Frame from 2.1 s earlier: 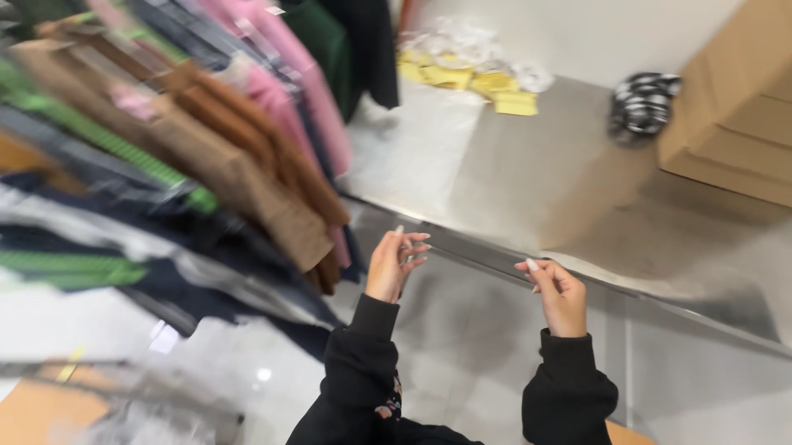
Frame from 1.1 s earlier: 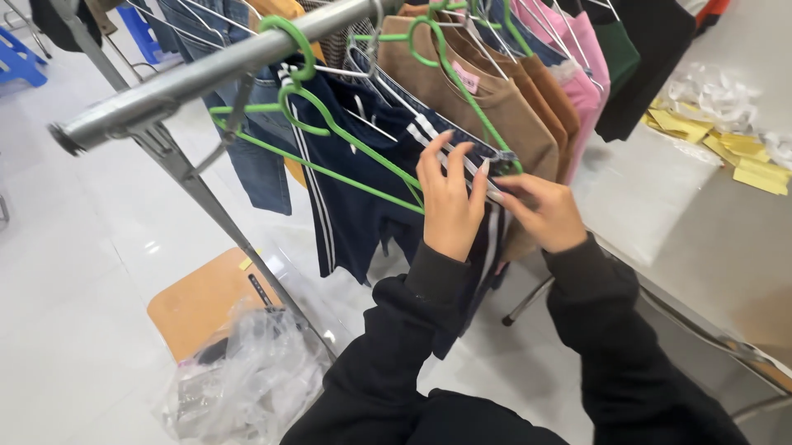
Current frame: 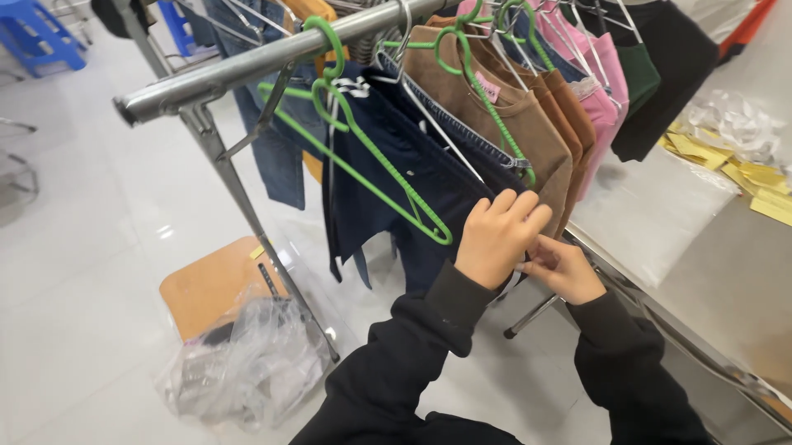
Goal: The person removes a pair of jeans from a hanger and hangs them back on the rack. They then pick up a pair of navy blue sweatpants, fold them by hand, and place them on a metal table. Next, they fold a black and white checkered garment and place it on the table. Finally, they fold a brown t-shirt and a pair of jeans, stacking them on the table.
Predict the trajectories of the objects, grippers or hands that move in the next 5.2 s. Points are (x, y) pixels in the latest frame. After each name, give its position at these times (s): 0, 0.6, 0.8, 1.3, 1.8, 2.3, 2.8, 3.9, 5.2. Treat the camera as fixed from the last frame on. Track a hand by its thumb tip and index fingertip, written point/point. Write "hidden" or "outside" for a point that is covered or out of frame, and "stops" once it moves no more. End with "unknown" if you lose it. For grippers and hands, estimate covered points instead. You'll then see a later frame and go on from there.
navy sweatpants with white stripes: (408, 198) (438, 290) (483, 330) (657, 437) outside outside outside outside (644, 419)
left hand: (533, 215)/(532, 222) (536, 266)/(511, 265) (599, 309)/(574, 305) (613, 393)/(616, 373) (778, 417)/(752, 413) outside outside/(775, 409) outside/(779, 428) (762, 367)/(708, 357)
right hand: (516, 265)/(524, 261) (518, 308)/(535, 281) (565, 322)/(572, 305) outside outside outside outside outside (784, 441)/(765, 432)

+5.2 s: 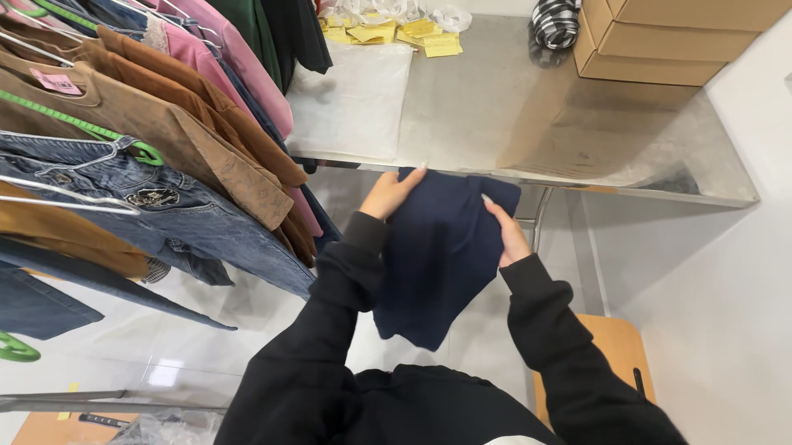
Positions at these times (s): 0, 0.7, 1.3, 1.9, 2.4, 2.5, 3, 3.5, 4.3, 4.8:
navy sweatpants with white stripes: (442, 250) (474, 251) (439, 251) (452, 265) (484, 244) (488, 244) (460, 267) (484, 245) (471, 248) (501, 128)
left hand: (427, 167)/(416, 183) (434, 236)/(436, 191) (431, 195)/(431, 198) (414, 225)/(383, 189) (448, 242)/(442, 210) (453, 238)/(447, 214) (440, 219)/(444, 216) (455, 249)/(414, 171) (454, 182)/(435, 192) (440, 124)/(474, 181)
right hand: (483, 200)/(484, 202) (515, 204)/(505, 211) (492, 232)/(492, 201) (484, 200)/(477, 209) (525, 205)/(520, 209) (538, 219)/(539, 202) (504, 243)/(503, 221) (524, 196)/(507, 202) (499, 198)/(512, 201) (541, 90)/(528, 110)

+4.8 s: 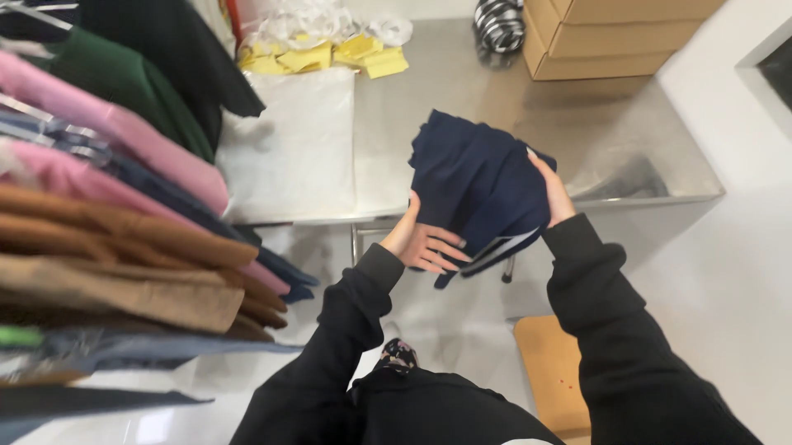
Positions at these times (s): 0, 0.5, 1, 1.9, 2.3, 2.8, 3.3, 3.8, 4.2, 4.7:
navy sweatpants with white stripes: (480, 185) (454, 161) (481, 118) (505, 45) (513, 53) (513, 30) (507, 57) (501, 59) stops
left hand: (411, 190)/(458, 242) (404, 86)/(425, 92) (455, 157)/(473, 122) (503, 37)/(473, 61) (510, 55)/(487, 60) (508, 44)/(475, 33) (499, 63)/(492, 52) (490, 53)/(492, 54) (427, 44)/(437, 47) (195, 162)/(216, 155)
right hand: (519, 141)/(504, 155) (477, 128)/(476, 144) (480, 116)/(482, 123) (517, 64)/(516, 66) (520, 74)/(528, 79) (518, 65)/(533, 43) (493, 88)/(502, 52) (541, 31)/(546, 22) (561, 1)/outside (442, 73)/(439, 71)

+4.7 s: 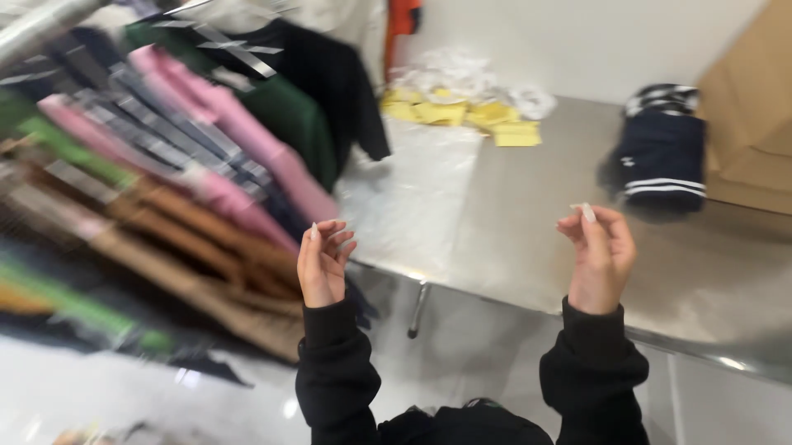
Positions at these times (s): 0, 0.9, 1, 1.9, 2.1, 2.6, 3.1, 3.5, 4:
light brown t-shirt: (173, 278) (173, 278) (173, 278) (186, 271) (194, 285) (292, 352) (392, 401) (514, 440) outside
left hand: (314, 231)/(333, 226) (251, 331)/(243, 310) (240, 319)/(231, 296) (235, 274)/(210, 274) (240, 299)/(220, 302) (269, 299)/(263, 296) (397, 332)/(395, 318) (521, 390)/(520, 366) outside/(563, 422)
right hand: (587, 216)/(583, 211) (269, 329)/(262, 315) (229, 316)/(218, 292) (310, 299)/(306, 298) (304, 311)/(293, 308) (317, 334)/(317, 331) (453, 356)/(441, 340) (561, 374)/(559, 370) outside

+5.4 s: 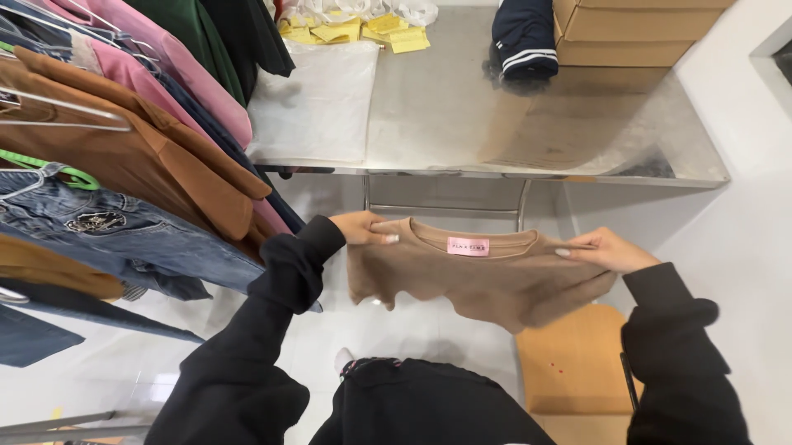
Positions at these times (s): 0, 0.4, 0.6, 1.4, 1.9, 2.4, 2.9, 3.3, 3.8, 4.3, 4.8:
light brown t-shirt: (468, 274) (467, 258) (461, 250) (473, 268) (437, 235) (418, 240) (435, 233) (443, 223) (430, 268) (440, 253) (475, 223)
left hand: (393, 242)/(389, 238) (436, 203)/(434, 209) (463, 194)/(463, 200) (472, 234)/(467, 186) (465, 185)/(456, 175) (446, 190)/(438, 181) (416, 166)/(403, 162) (405, 181)/(390, 180) (449, 220)/(448, 218) (446, 191)/(449, 189) (436, 224)/(430, 205)
right hand: (560, 248)/(551, 248) (503, 203)/(507, 203) (467, 218)/(460, 214) (483, 229)/(470, 212) (472, 240)/(485, 226) (445, 229)/(466, 219) (486, 229)/(487, 227) (507, 217)/(516, 189) (458, 229)/(460, 225) (449, 250)/(457, 223) (503, 200)/(505, 183)

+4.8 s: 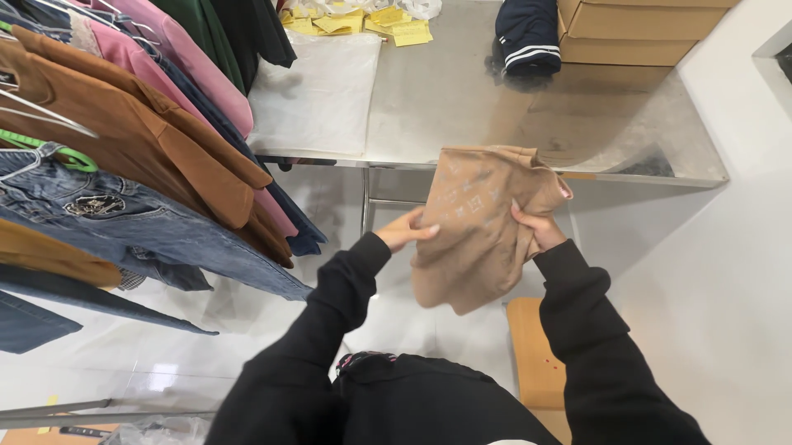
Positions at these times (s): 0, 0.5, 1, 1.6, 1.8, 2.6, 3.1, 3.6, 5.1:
light brown t-shirt: (480, 225) (434, 249) (435, 219) (461, 248) (466, 239) (461, 243) (462, 222) (446, 255) (481, 222)
left hand: (441, 225)/(435, 206) (430, 183)/(425, 182) (404, 165)/(396, 168) (417, 190)/(406, 196) (434, 192)/(419, 168) (425, 229)/(415, 176) (429, 204)/(414, 187) (416, 174)/(384, 180) (428, 200)/(418, 189)
right hand: (509, 202)/(510, 185) (483, 234)/(484, 222) (484, 208)/(484, 201) (524, 197)/(522, 210) (528, 189)/(522, 188) (520, 232)/(540, 192) (529, 197)/(534, 191) (491, 216)/(489, 219) (540, 207)/(549, 195)

